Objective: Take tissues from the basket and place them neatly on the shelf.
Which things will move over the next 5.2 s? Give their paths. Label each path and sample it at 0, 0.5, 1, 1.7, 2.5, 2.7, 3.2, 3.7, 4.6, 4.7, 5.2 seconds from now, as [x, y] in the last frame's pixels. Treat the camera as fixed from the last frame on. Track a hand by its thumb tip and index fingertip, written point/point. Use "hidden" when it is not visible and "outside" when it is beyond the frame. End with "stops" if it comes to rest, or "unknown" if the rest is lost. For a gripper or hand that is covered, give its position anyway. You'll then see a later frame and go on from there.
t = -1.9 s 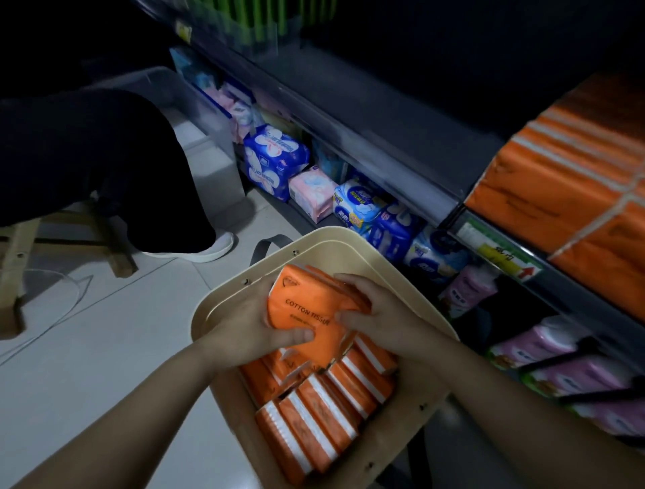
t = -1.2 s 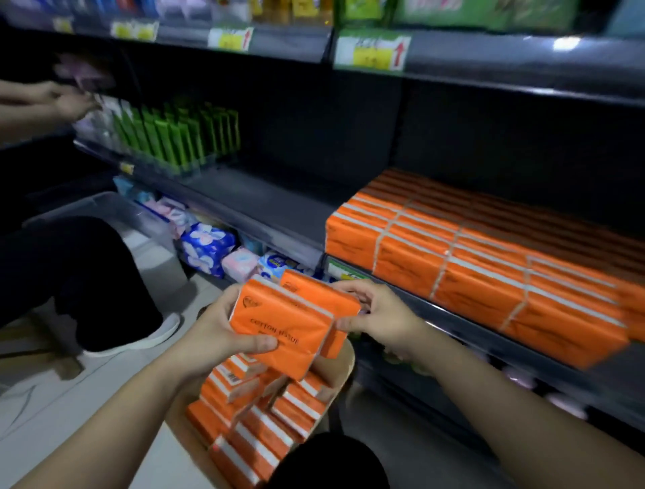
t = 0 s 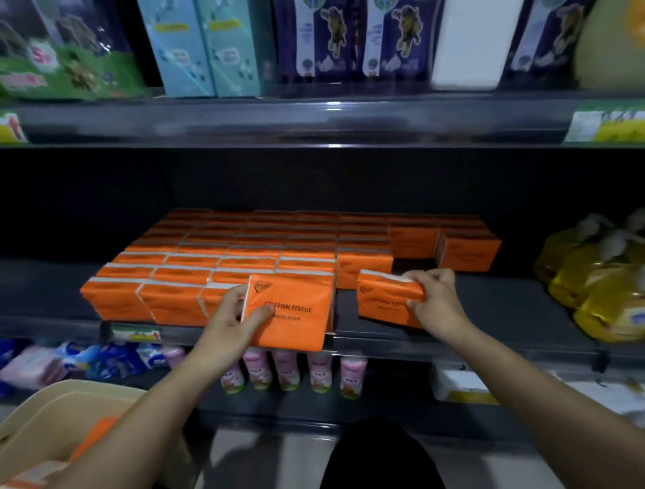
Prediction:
orange tissue pack: [389, 298] [361, 281] [366, 264] stops
orange tissue pack: [288, 312] [301, 301] [333, 301] [370, 293] [369, 286] stops
orange tissue pack: hidden hidden hidden hidden hidden hidden [38, 484] [38, 484] [26, 482] [28, 472] [35, 458]
left hand: [270, 305]/[265, 287] [283, 298]/[279, 281] [316, 301]/[308, 281] [289, 317]/[305, 292] [206, 349]/[214, 328] [80, 422]/[87, 401] outside outside outside outside outside
right hand: [411, 301]/[400, 278] [386, 277]/[382, 255] [358, 285]/[355, 265] [387, 299]/[385, 273] [330, 293]/[330, 268] [232, 340]/[226, 313] [74, 442]/[67, 414] outside outside outside/[25, 478] [29, 458]/[3, 459]

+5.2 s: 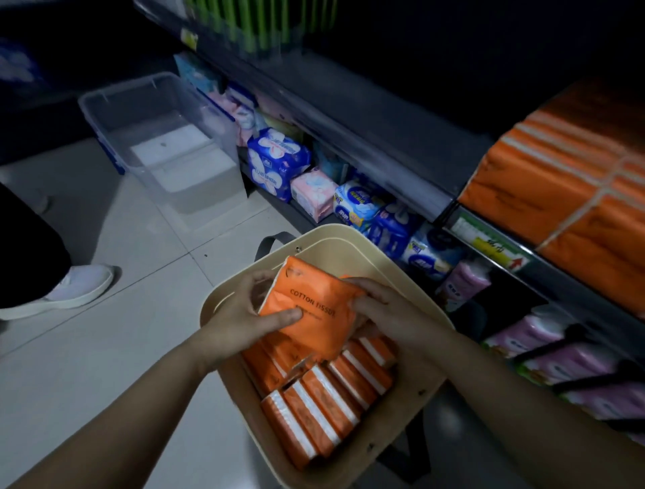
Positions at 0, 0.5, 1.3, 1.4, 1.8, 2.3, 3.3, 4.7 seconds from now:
orange tissue pack: [353, 308] [476, 327] outside outside outside outside outside outside
orange tissue pack: [308, 305] [392, 281] outside outside outside outside outside outside
left hand: [305, 314]/[281, 270] [406, 303]/[354, 259] outside unknown
right hand: [349, 303]/[335, 291] [484, 315]/[477, 272] outside outside outside outside unknown

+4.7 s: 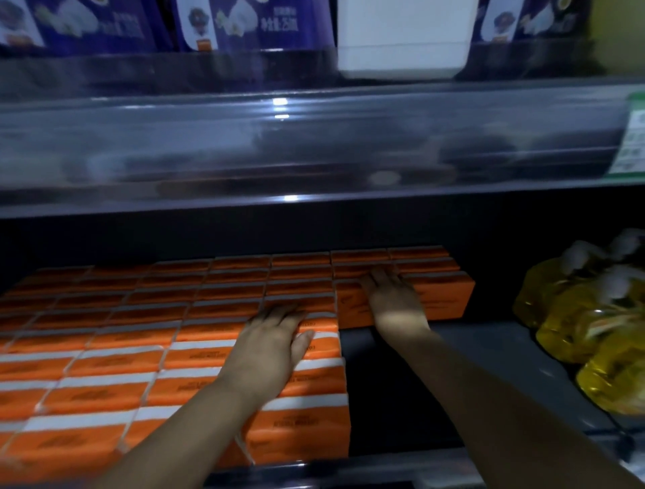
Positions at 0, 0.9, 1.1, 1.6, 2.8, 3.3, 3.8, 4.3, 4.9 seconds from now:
left hand: [312, 332]/[303, 320] outside outside outside outside outside outside outside outside
right hand: [373, 293]/[362, 275] [143, 473]/[139, 419] outside outside outside outside outside outside outside

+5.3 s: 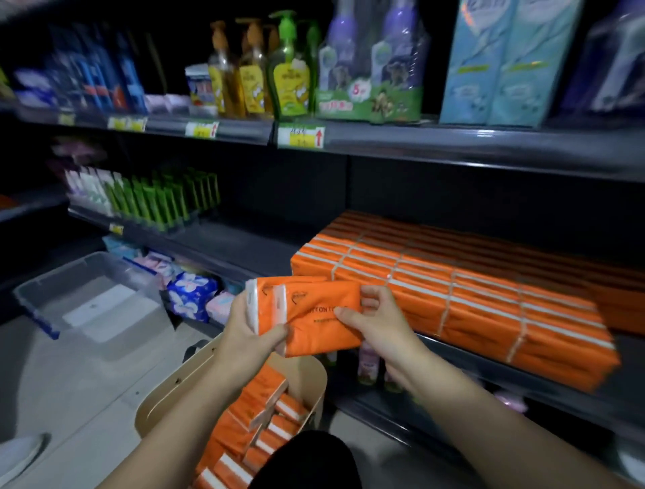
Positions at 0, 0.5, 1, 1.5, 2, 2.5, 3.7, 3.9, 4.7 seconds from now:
orange tissue pack: [264, 305] [428, 303] [585, 295] [584, 275] [583, 276] outside [642, 331] outside outside
orange tissue pack: [321, 317] [457, 321] outside outside [627, 316] outside stops
left hand: [290, 331]/[270, 292] [431, 286]/[397, 282] [525, 271]/[510, 277] [537, 260]/[517, 258] [535, 264]/[522, 263] [623, 274]/[613, 268] [567, 322]/[556, 310] [578, 317]/[573, 300] [284, 366]/[282, 352]
right hand: [335, 306]/[356, 285] [478, 317]/[487, 287] outside outside [636, 320]/outside outside outside outside [434, 341]/[421, 313]

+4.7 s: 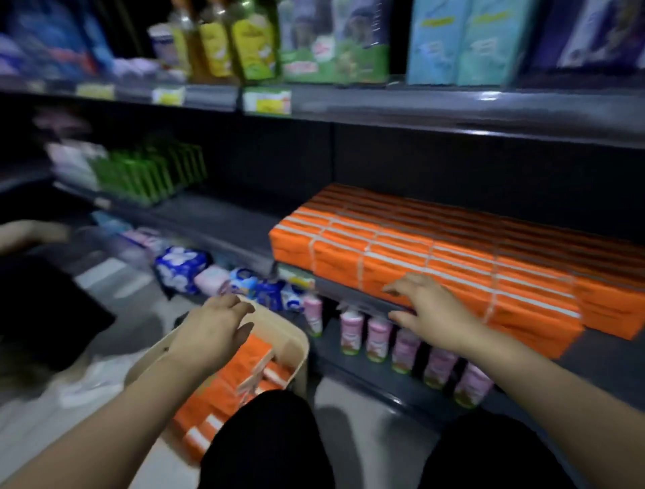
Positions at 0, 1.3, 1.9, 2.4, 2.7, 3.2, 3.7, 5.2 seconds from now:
orange tissue pack: [252, 355] [244, 347] [217, 353] [163, 360] [165, 365] [167, 373] [181, 373] [461, 321]
orange tissue pack: hidden [214, 369] [214, 369] [211, 370] [220, 380] [225, 384] [232, 342] outside
left hand: [245, 338]/[243, 325] [169, 386]/[167, 383] [175, 368]/[169, 366] [155, 368]/[147, 350] unknown
right hand: [388, 312]/[378, 286] [231, 381]/[237, 346] [216, 364]/[220, 350] [218, 381]/[211, 363] [224, 368]/[217, 361] [220, 374]/[219, 363] [240, 334]/[242, 318] outside

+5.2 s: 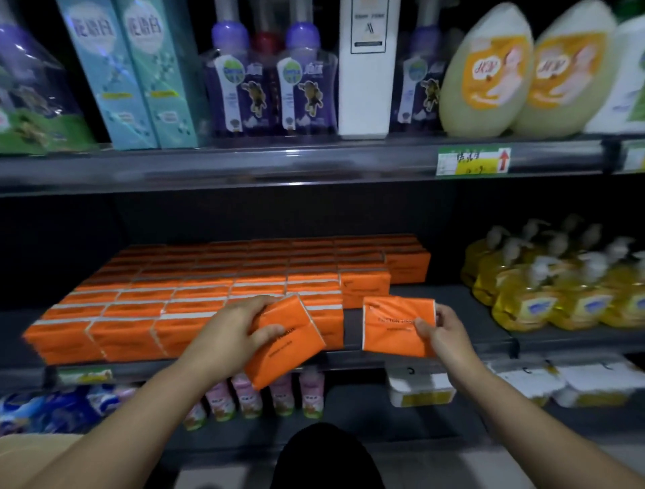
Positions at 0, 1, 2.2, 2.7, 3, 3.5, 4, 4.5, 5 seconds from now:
orange tissue pack: [285, 341] [319, 307] [368, 325] [372, 315] [372, 315] [372, 315] hidden hidden hidden
orange tissue pack: [399, 326] [373, 284] [373, 284] [373, 284] [373, 284] hidden hidden hidden hidden
left hand: [285, 327]/[284, 302] [332, 278]/[327, 260] [319, 327]/[333, 293] [292, 341]/[300, 306] [196, 383]/[198, 356] outside outside outside outside
right hand: [416, 316]/[420, 307] [391, 296]/[405, 279] [375, 320]/[394, 294] [390, 322]/[414, 295] [332, 318]/[337, 299] [95, 434]/[88, 412] outside outside outside

